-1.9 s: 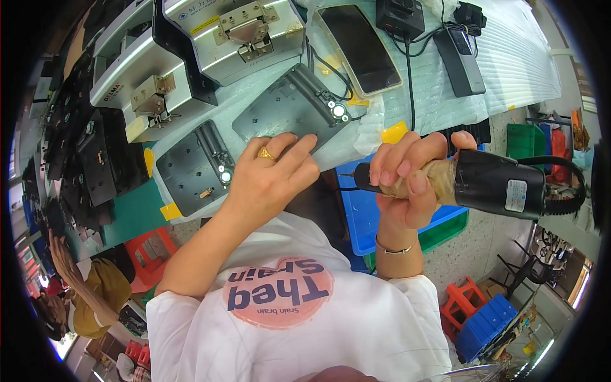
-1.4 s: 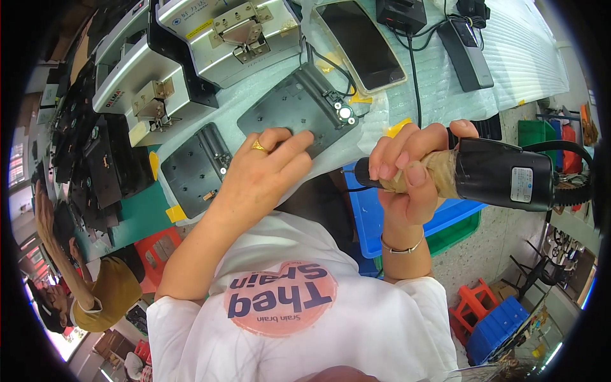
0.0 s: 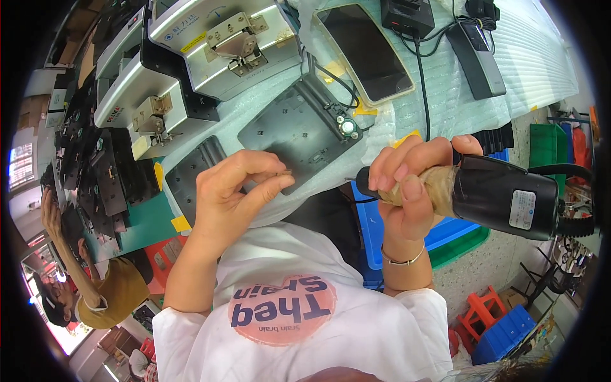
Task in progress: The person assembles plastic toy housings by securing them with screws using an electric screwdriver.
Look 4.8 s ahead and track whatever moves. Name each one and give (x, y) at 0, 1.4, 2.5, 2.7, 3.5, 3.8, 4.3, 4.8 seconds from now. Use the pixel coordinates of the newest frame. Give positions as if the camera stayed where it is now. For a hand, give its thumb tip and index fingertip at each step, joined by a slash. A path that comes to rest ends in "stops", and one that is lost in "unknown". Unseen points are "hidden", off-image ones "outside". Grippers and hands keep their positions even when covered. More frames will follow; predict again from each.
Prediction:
black electric screwdriver with taped grip: (459, 191) (460, 196) (458, 196) (460, 199) (457, 199) (456, 199) (456, 197) (465, 202)
small copper-colored clip: (284, 173) hidden (320, 151) (319, 144) (316, 153) hidden hidden hidden
left hand: (284, 180)/(280, 167) (302, 158)/(308, 150) (306, 166)/(313, 154) (307, 161)/(312, 150) stops

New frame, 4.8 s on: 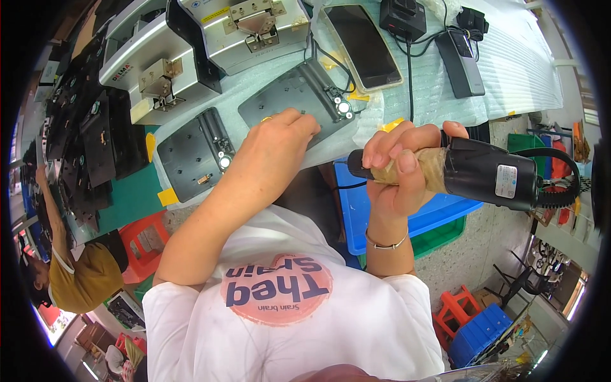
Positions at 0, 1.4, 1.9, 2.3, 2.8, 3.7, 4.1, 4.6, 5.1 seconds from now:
black electric screwdriver with taped grip: (449, 169) (474, 180) (443, 186) (434, 150) outside outside outside (357, 4) (298, 39)
left hand: (306, 138)/(309, 129) (330, 206)/(325, 200) (331, 240)/(326, 231) (281, 201)/(276, 196) (300, 172)/(297, 142) (294, 162)/(290, 132) (291, 161)/(286, 135) (287, 140)/(243, 80) (383, 85)/outside
right hand: (400, 154)/(449, 116) (463, 172)/(499, 128) (407, 166)/(457, 120) (372, 121)/(444, 46) unknown

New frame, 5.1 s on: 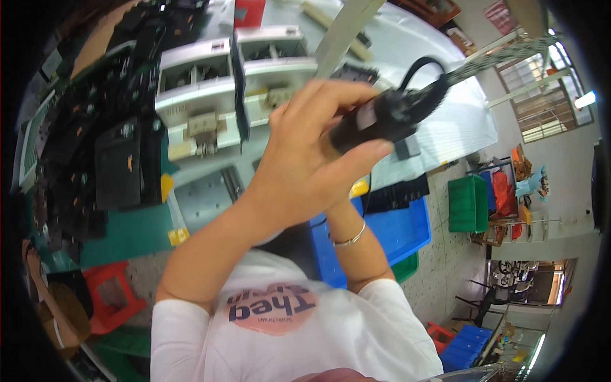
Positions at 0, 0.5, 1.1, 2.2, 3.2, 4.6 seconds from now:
black electric screwdriver with taped grip: (344, 136) (389, 169) (375, 169) (351, 156) (350, 159) (346, 86)
left hand: (387, 158)/(377, 105) (293, 204)/(298, 184) (293, 214)/(301, 191) (298, 195)/(303, 171) (296, 196)/(302, 166) (297, 198)/(297, 166)
right hand: (313, 131)/(347, 102) (356, 158)/(386, 129) (338, 162)/(370, 135) (311, 159)/(338, 126) (309, 164)/(332, 136) (300, 79)/(337, 45)

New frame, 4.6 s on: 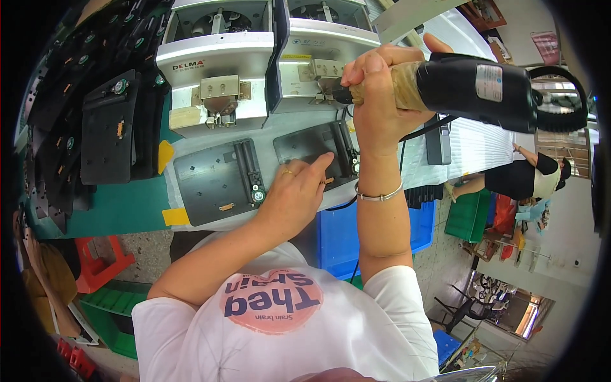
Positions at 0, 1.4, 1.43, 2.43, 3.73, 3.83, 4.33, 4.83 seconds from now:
black electric screwdriver with taped grip: (426, 86) (418, 175) (416, 176) (396, 154) (398, 181) (393, 191) (404, 184) (459, 212)
left hand: (319, 187)/(329, 154) (308, 185)/(326, 148) (307, 184)/(327, 147) (314, 182)/(330, 143) (310, 185)/(330, 143) (306, 187)/(330, 144) (312, 182)/(330, 144) (324, 186)/(340, 149)
right hand: (370, 58)/(427, 32) (377, 162)/(422, 123) (373, 162)/(418, 124) (351, 152)/(399, 98) (353, 165)/(403, 136) (350, 170)/(399, 147) (360, 164)/(409, 139) (448, 195)/(483, 173)

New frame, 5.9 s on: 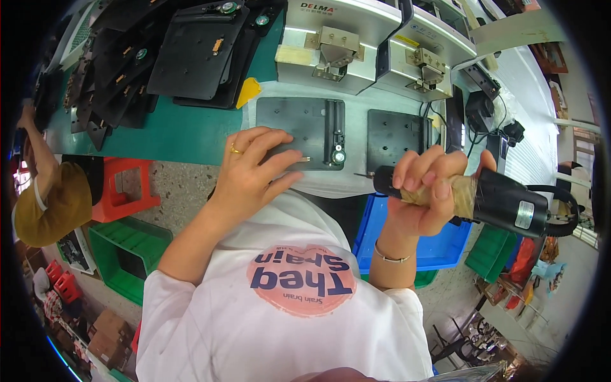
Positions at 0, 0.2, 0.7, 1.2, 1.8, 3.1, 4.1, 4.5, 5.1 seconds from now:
black electric screwdriver with taped grip: (466, 196) (466, 177) (478, 164) (489, 156) (527, 132) (430, 13) (445, 176) (439, 174) (425, 183)
left hand: (291, 175)/(294, 157) (295, 174)/(299, 162) (296, 171)/(298, 165) (297, 169)/(297, 162) (297, 171)/(296, 164) (299, 171)/(297, 161) (318, 178)/(335, 160) stops
right hand: (445, 183)/(493, 145) (444, 158)/(496, 123) (466, 145)/(510, 110) (482, 137)/(520, 101) (518, 98)/(529, 88) (359, 2)/outside (396, 155)/(460, 119) (390, 155)/(455, 121) (378, 160)/(445, 140)

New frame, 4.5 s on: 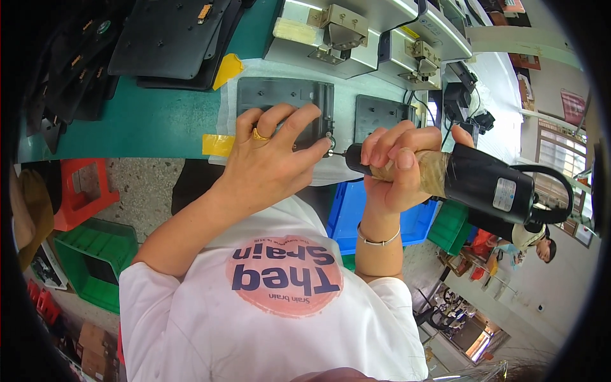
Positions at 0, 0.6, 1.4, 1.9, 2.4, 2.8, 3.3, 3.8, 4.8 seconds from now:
black electric screwdriver with taped grip: (447, 173) (436, 181) (499, 137) (521, 144) (509, 119) (510, 109) (500, 138) (423, 159) (395, 162)
left hand: (304, 165)/(322, 147) (302, 163)/(322, 149) (280, 176)/(291, 136) (268, 172)/(278, 132) (265, 172)/(274, 131) (266, 172)/(277, 130) (266, 172)/(272, 134) (273, 170)/(285, 152) (282, 159)/(282, 149)
right hand: (406, 153)/(460, 122) (394, 158)/(450, 140) (489, 100)/(528, 97) (505, 97)/(541, 119) (492, 80)/(523, 93) (487, 69)/(520, 79) (487, 111)/(517, 90) (364, 139)/(428, 101) (325, 141)/(395, 121)

